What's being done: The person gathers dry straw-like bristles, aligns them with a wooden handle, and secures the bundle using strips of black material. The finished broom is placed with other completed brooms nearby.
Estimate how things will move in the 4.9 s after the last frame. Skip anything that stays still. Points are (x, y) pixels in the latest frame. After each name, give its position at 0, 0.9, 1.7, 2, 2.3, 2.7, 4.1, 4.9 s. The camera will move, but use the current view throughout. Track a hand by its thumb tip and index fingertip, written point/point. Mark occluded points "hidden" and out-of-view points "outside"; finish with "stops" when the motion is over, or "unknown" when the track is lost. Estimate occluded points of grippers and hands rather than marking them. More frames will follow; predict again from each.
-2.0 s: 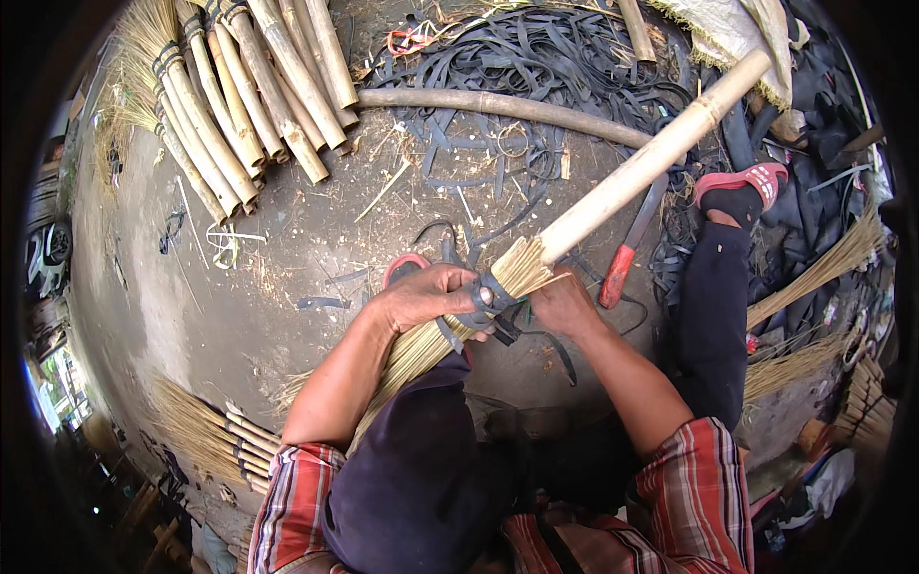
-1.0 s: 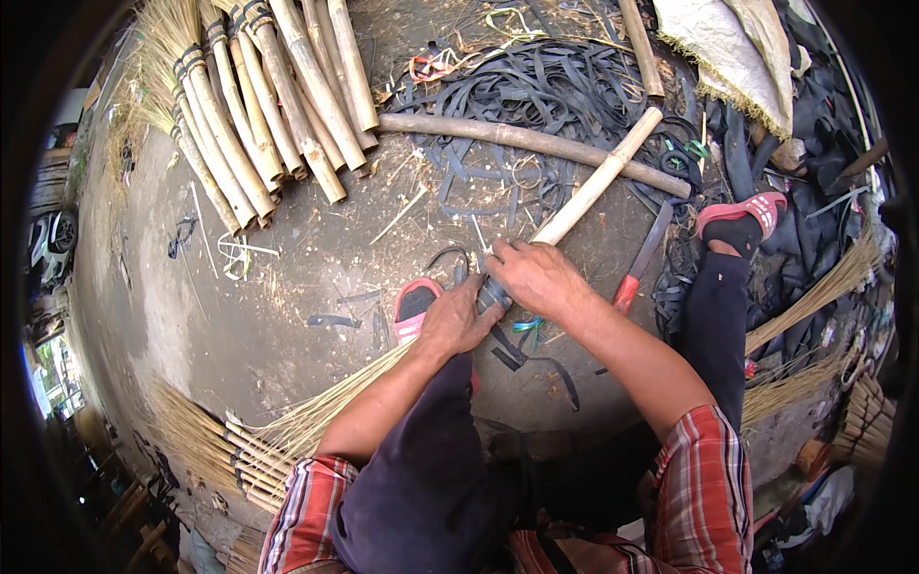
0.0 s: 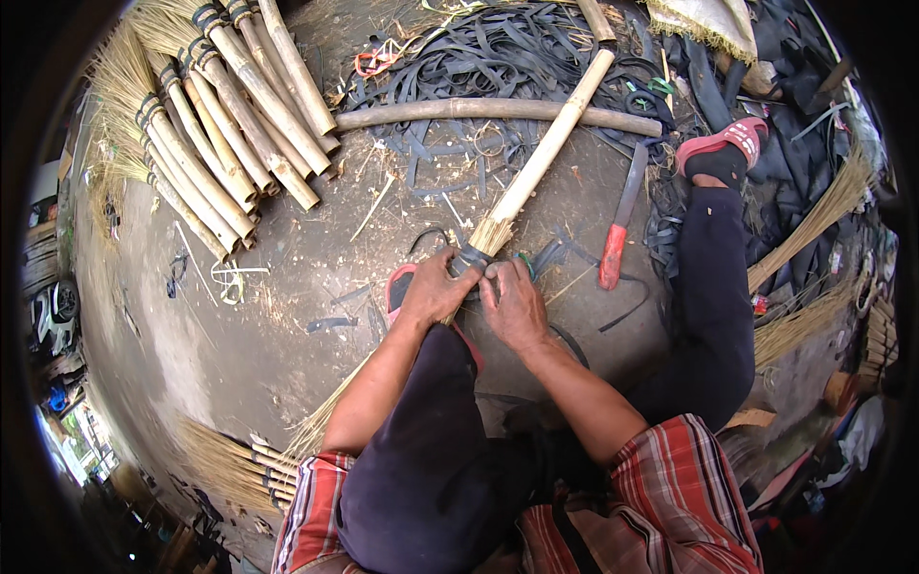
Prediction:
straw broom with wooden handle: (490, 237) (509, 243) (500, 242) (499, 241) (495, 242) (486, 250) (475, 245) (466, 245)
red-handled knife: (620, 222) (621, 219) (593, 259) (595, 265) (601, 254) (535, 294) (570, 265) (553, 282)
left hand: (481, 269)/(462, 260) (488, 289)/(471, 253) (490, 273)/(460, 258) (487, 273)/(458, 257) (483, 274)/(455, 257) (488, 276)/(450, 249) (471, 274)/(440, 249) (462, 274)/(430, 247)
right hand: (484, 284)/(495, 274) (605, 246)/(630, 239) (573, 292)/(585, 282) (571, 301)/(583, 291) (567, 300)/(578, 287) (549, 320)/(558, 301) (550, 299)/(564, 288) (543, 306)/(554, 290)

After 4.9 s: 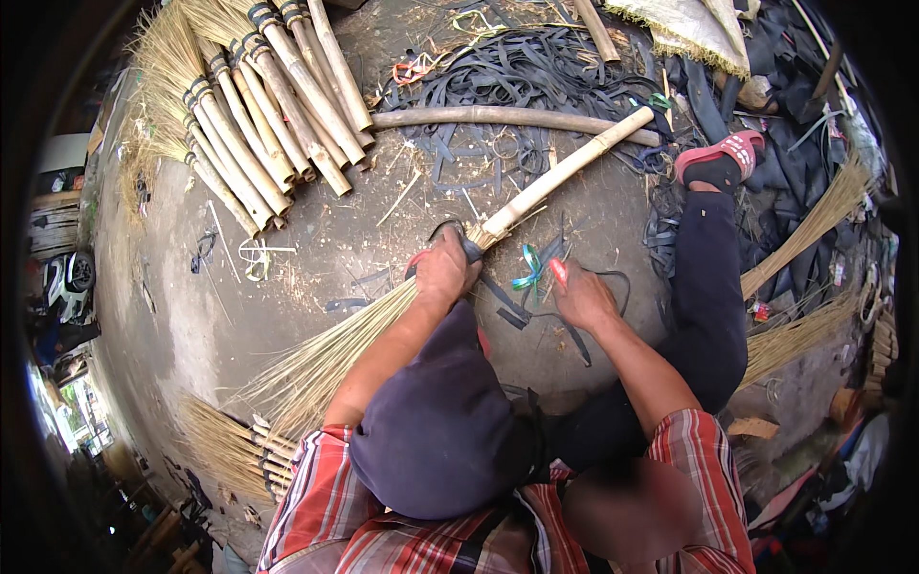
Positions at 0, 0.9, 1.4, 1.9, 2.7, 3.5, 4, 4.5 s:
red-handled knife: (554, 261) (564, 251) (543, 264) (554, 262) (524, 281) (524, 285) (536, 281) (556, 264)
right hand: (548, 294)/(559, 281) (551, 289)/(562, 277) (546, 292)/(556, 280) (565, 278)/(575, 265) (546, 293)/(556, 283) stops

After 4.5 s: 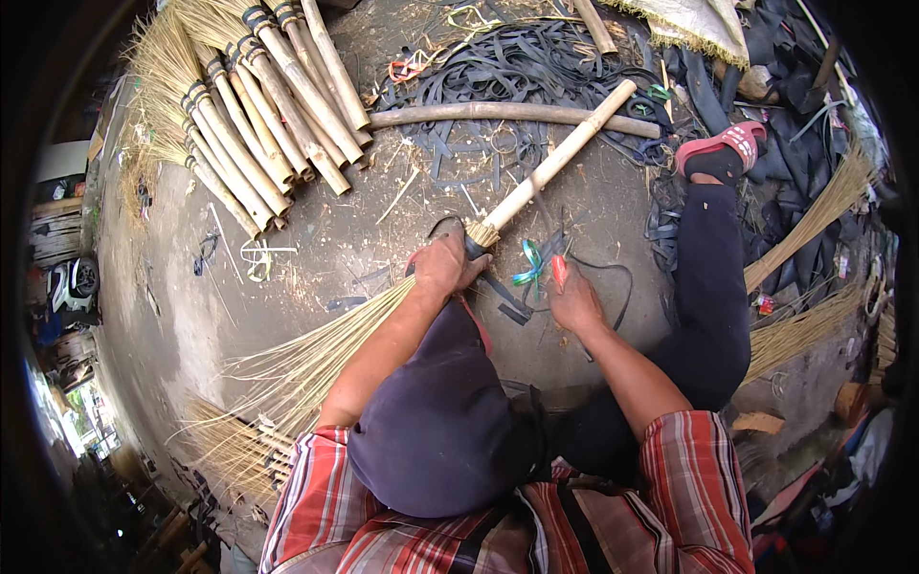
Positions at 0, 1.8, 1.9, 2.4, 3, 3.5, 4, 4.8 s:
red-handled knife: (557, 258) (521, 255) (535, 257) (514, 259) (534, 252) (516, 256) (510, 269) (506, 274)

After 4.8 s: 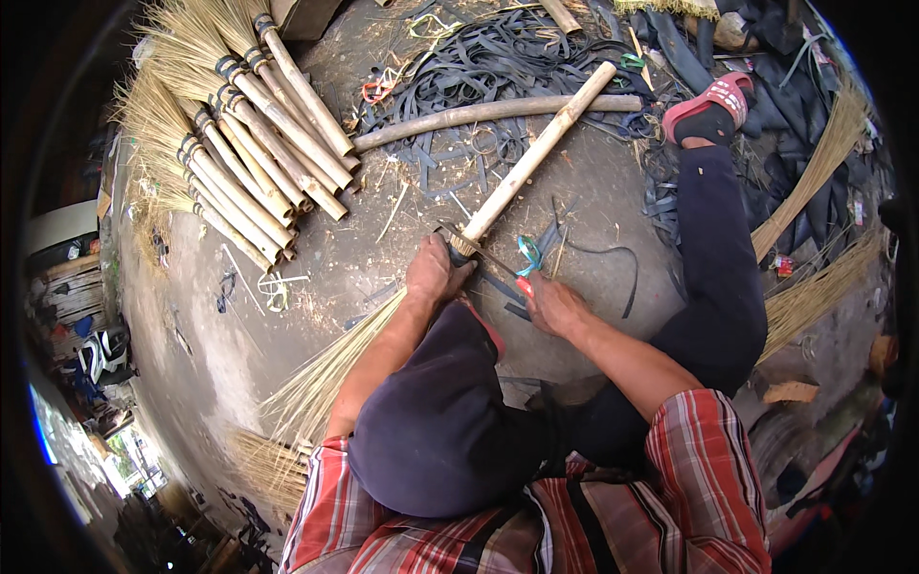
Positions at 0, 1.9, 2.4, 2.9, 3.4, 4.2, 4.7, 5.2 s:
straw broom with wooden handle: (464, 244) (465, 240) (464, 240) (473, 239) (477, 239) (488, 234) (464, 255) (504, 232)
red-handled knife: (508, 273) (513, 258) (506, 265) (514, 262) (514, 258) (615, 188) stops
black rubber strip: (455, 257) (459, 256) (457, 255) (466, 255) (470, 254) (469, 260) (452, 239) (487, 254)
left hand: (473, 262)/(441, 246) (478, 262)/(446, 243) (477, 263)/(444, 243) (481, 259)/(457, 241) (486, 261)/(455, 236) (480, 302)/(443, 270) (468, 289)/(440, 252) (478, 293)/(476, 272)
right hand: (536, 294)/(541, 278) (539, 282)/(542, 264) (537, 288)/(541, 268) (540, 286)/(544, 268) (540, 286)/(546, 270) (512, 266)/(523, 248) (480, 215)/(465, 216) (497, 273)/(491, 249)

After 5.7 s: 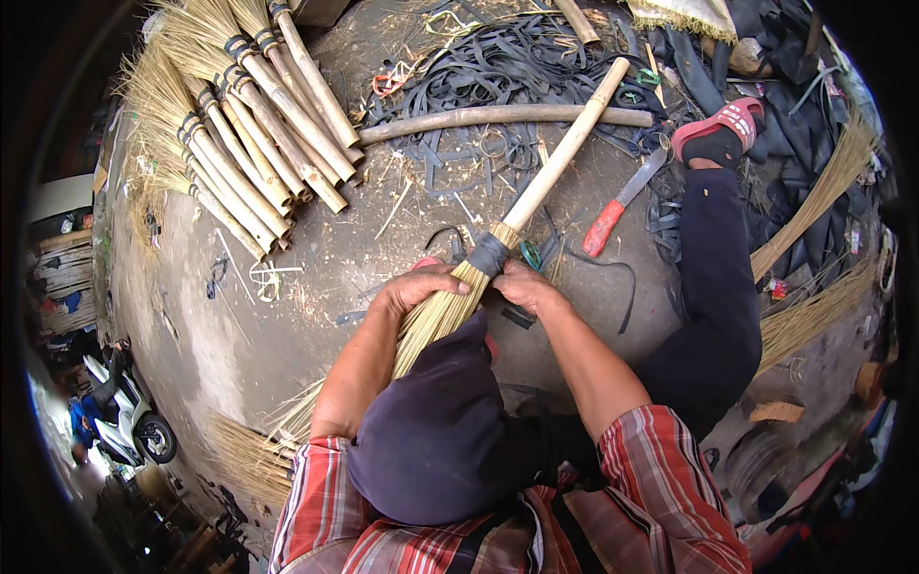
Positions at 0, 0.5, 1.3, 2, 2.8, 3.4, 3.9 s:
black rubber strip: (485, 260) (496, 248) (487, 240) (523, 306) (570, 290) stops
black rubber strip: hidden hidden hidden (666, 217) (666, 215) (611, 275) (462, 248)
left hand: (467, 287)/(478, 284) (480, 286)/(457, 253) (491, 295)/(459, 257) (459, 291)/(462, 257) (479, 292)/(447, 253) (491, 295)/(451, 253) (478, 286)/(451, 253)
right hand: (480, 279)/(472, 268) (517, 260)/(508, 273) (506, 271)/(498, 259) (572, 383)/(574, 382) (659, 238)/(662, 222) (543, 256)/(544, 253) (476, 253)/(480, 238)

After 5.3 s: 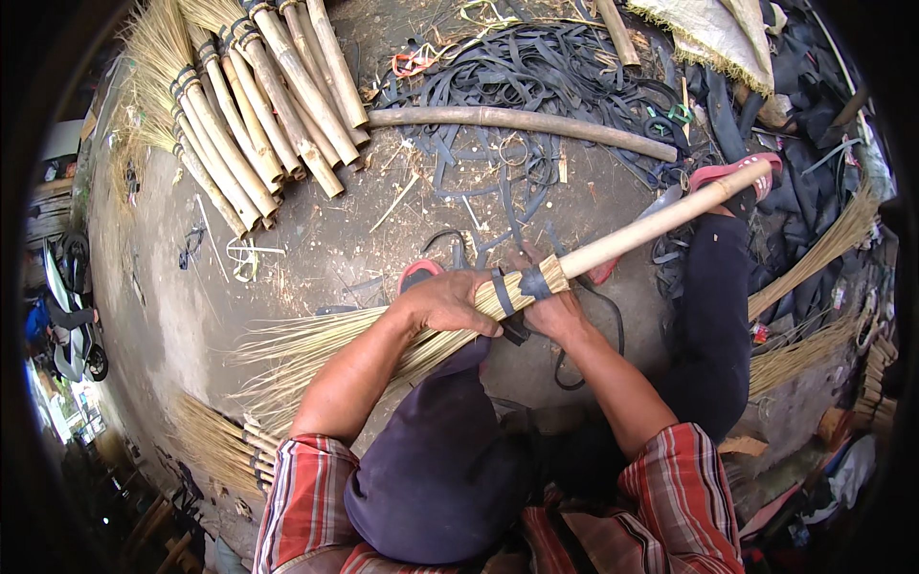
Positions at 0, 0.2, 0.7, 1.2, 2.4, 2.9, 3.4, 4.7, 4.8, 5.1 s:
straw broom with wooden handle: (546, 277) (525, 245) (529, 247) (523, 238) (521, 244) (526, 253) (518, 245) stops
black rubber strip: (503, 293) (493, 271) (488, 296) (485, 264) (482, 272) (491, 280) (490, 280) (489, 284) (493, 292) (510, 316)
left hand: (495, 335)/(499, 297) (492, 305)/(472, 264) (490, 302)/(476, 261) (486, 296)/(466, 258) (487, 299)/(464, 267) (492, 315)/(489, 293) (487, 301)/(455, 265) (490, 280)/(460, 266) (491, 278)/(460, 267) (492, 272)/(465, 259)
right hand: (512, 287)/(511, 270) (514, 278)/(516, 273) (504, 275)/(499, 289) (495, 269)/(492, 282) (488, 269)/(487, 285) (498, 285)/(497, 302) (505, 289)/(496, 308) (501, 292)/(503, 320) (504, 301)/(509, 329) (534, 351)/(538, 368)

